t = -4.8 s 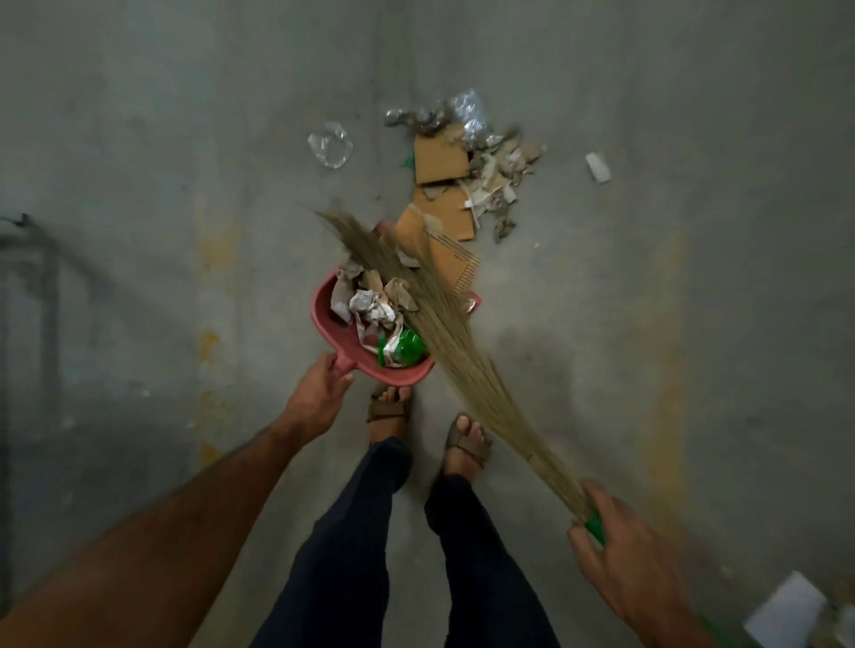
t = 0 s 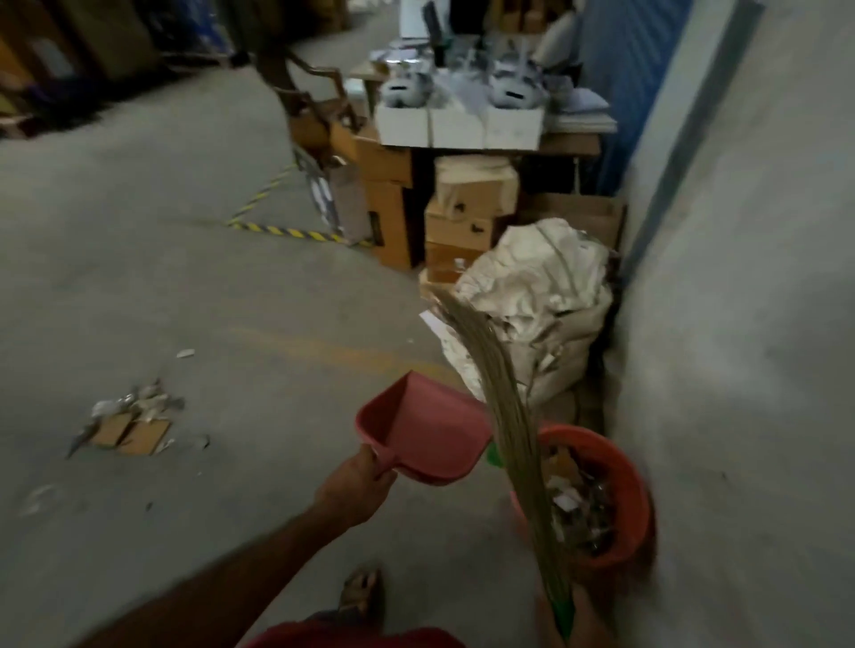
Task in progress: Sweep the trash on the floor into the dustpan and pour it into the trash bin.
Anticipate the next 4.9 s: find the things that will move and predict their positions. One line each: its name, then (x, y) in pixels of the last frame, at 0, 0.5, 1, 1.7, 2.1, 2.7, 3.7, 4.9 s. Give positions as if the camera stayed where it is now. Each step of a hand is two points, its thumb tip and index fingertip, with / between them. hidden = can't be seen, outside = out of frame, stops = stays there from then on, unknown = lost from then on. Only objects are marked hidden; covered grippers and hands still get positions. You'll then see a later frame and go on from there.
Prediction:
pink plastic dustpan: (425, 428) (165, 436) outside (39, 452) (67, 450) (50, 480) (16, 458) (0, 482)
grass broom with green handle: hidden hidden (140, 407) (167, 399) (157, 384) (160, 432) (126, 407) (103, 423)
left hand: (392, 471)/(375, 463) (145, 492)/(132, 498) outside (55, 461)/(47, 475) (82, 455)/(81, 462) (74, 477)/(73, 487) (42, 459)/(43, 471) (15, 491)/(10, 498)

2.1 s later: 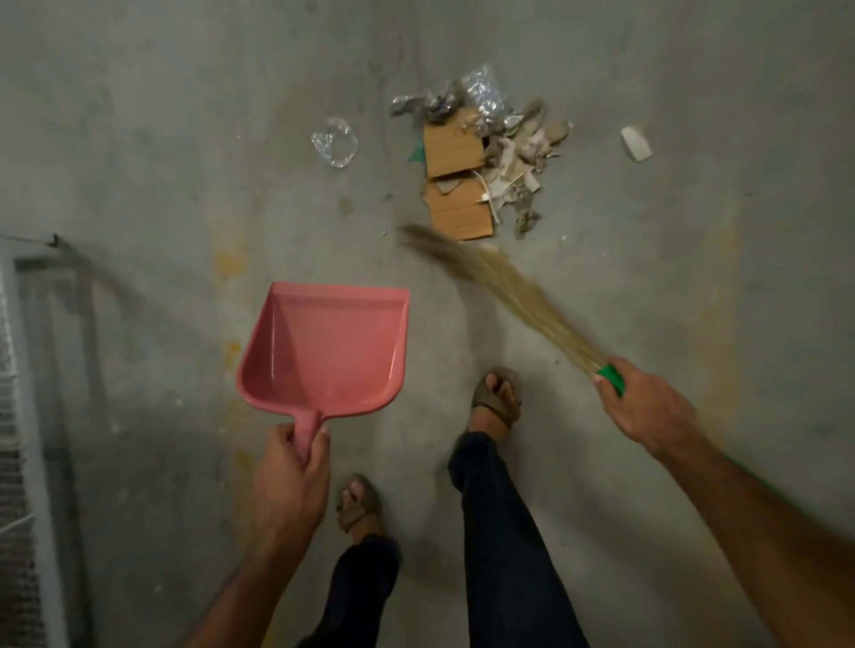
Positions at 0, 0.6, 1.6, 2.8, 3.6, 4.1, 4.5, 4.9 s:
pink plastic dustpan: (327, 351) (281, 352) (281, 258) (268, 210) (362, 202) (388, 151) (403, 144) (394, 178)
grass broom with green handle: (534, 307) (450, 355) (472, 266) (428, 250) (519, 182) (548, 117) (521, 178) (479, 213)
pile of cardboard, paper and plastic scraps: (484, 158) (484, 158) (484, 158) (484, 158) (484, 158) (484, 158) (497, 169) (532, 196)
left hand: (318, 430)/(307, 441) (289, 427)/(277, 439) (291, 334)/(279, 349) (258, 273)/(246, 281) (341, 249)/(328, 254) (351, 170)/(339, 166) (358, 160)/(351, 151) (368, 202)/(360, 191)
right hand: (600, 376)/(609, 362) (498, 378)/(505, 370) (494, 336)/(506, 361) (475, 328)/(469, 357) (545, 309)/(570, 283) (582, 212)/(599, 174) (567, 244)/(571, 208) (539, 312)/(545, 266)

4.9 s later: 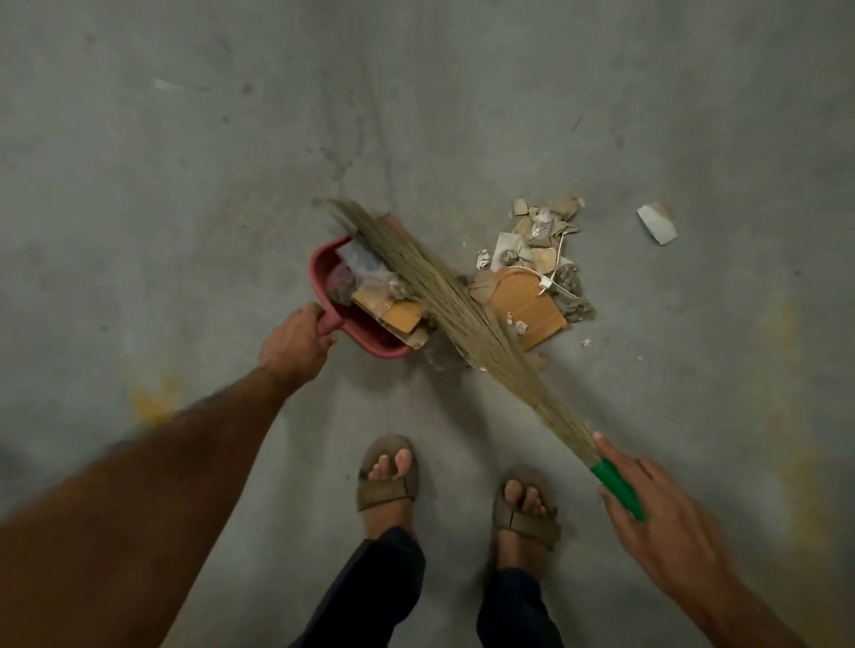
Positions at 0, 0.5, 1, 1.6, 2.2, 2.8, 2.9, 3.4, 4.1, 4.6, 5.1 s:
pink plastic dustpan: (367, 301) (362, 347) (272, 615) hidden hidden hidden hidden hidden hidden hidden hidden
grass broom with green handle: (492, 350) (515, 416) outside hidden hidden hidden hidden hidden hidden hidden hidden
left hand: (334, 339)/(322, 323) (336, 409)/(323, 392) outside unknown
right hand: (604, 503)/(604, 433) outside/(660, 588) unknown

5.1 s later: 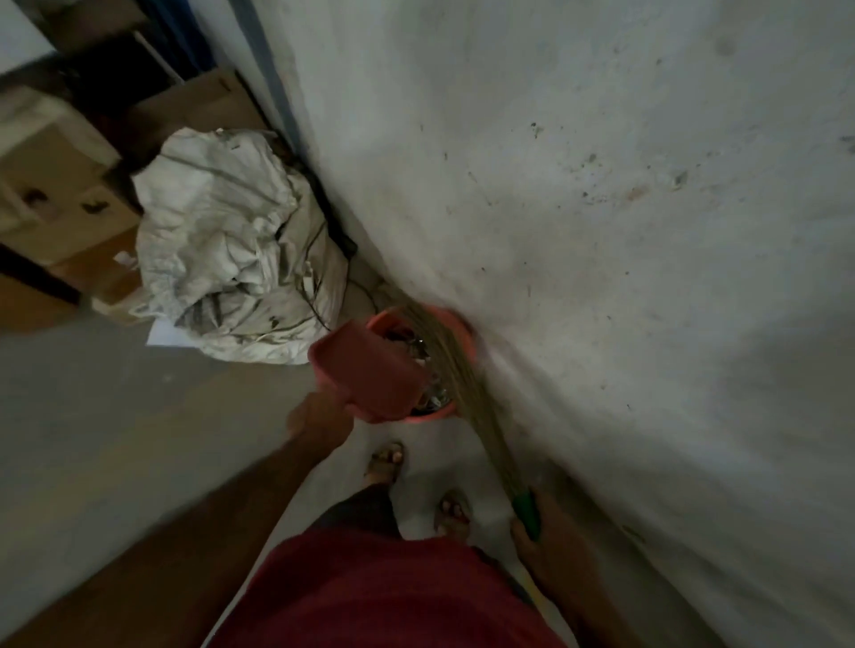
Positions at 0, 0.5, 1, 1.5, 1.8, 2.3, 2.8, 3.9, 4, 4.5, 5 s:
pink plastic dustpan: (367, 371) (198, 482) outside outside outside outside outside outside outside outside outside
grass broom with green handle: (473, 401) (299, 433) outside outside outside outside outside outside outside outside outside
left hand: (349, 406)/(346, 390) (202, 551)/(188, 552) outside outside outside outside outside outside outside outside outside
right hand: (510, 521)/(518, 498) (413, 526)/(413, 501) outside outside outside outside outside outside outside outside outside

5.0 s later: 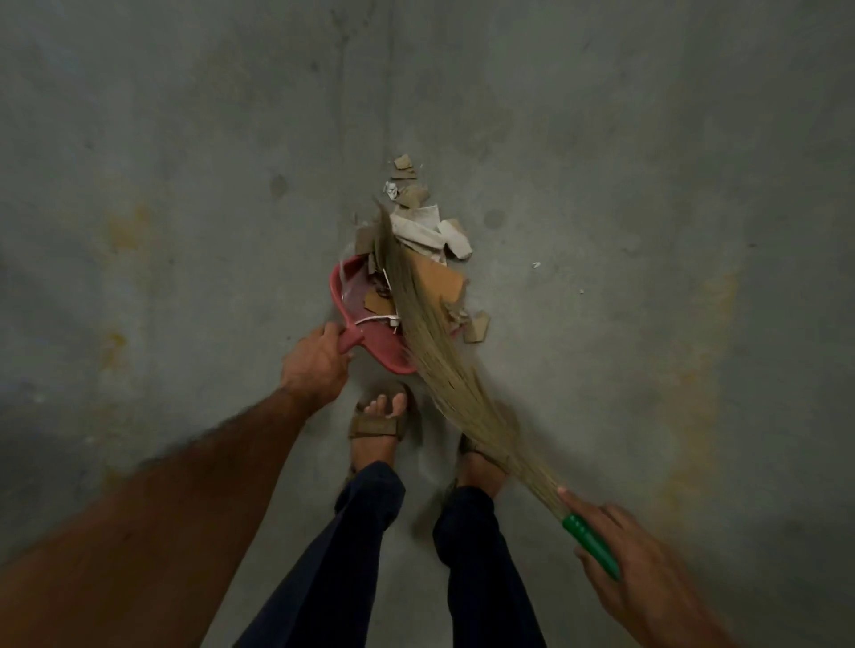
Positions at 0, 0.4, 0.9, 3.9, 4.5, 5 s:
pink plastic dustpan: (381, 314) (372, 336) (275, 425) outside outside hidden
grass broom with green handle: (461, 394) (470, 420) outside outside outside hidden
pile of cardboard, paper and plastic scraps: (417, 267) (419, 273) (419, 237) outside outside outside
left hand: (351, 356)/(340, 336) (334, 390)/(327, 370) (167, 589)/(157, 510) outside outside unknown
right hand: (572, 555)/(560, 486) outside/(606, 577) outside unknown

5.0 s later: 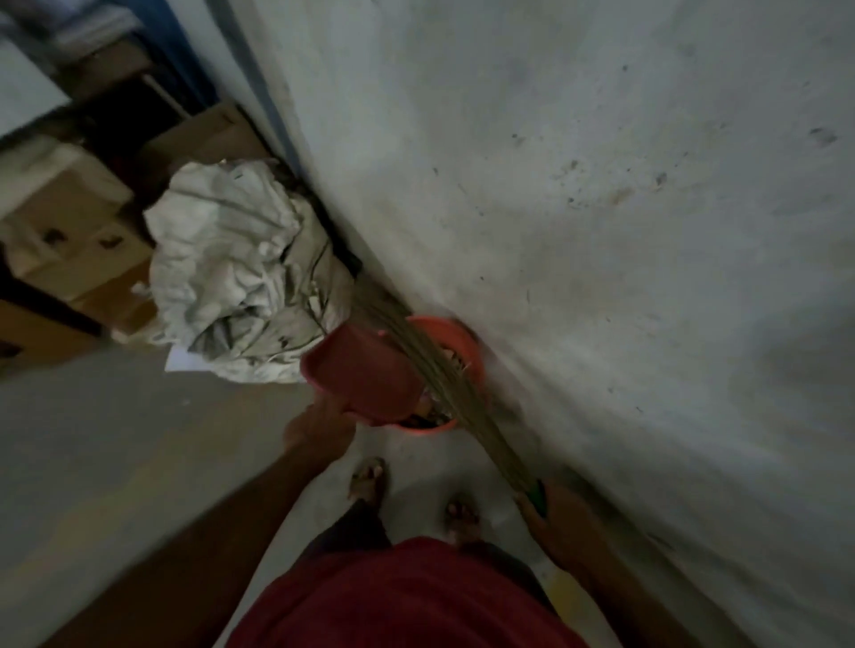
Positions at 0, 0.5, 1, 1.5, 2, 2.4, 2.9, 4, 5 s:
pink plastic dustpan: (362, 373) (157, 535) outside outside outside outside outside outside outside
grass broom with green handle: (454, 393) (277, 432) outside outside outside outside outside outside outside
pile of cardboard, paper and plastic scraps: (430, 404) (430, 404) (430, 404) (430, 404) (430, 404) (430, 404) (430, 404) outside outside
left hand: (351, 413)/(348, 396) (159, 606)/(145, 605) outside outside outside outside outside outside outside
right hand: (515, 496)/(532, 513) (394, 511)/(399, 473) outside outside outside outside outside outside outside

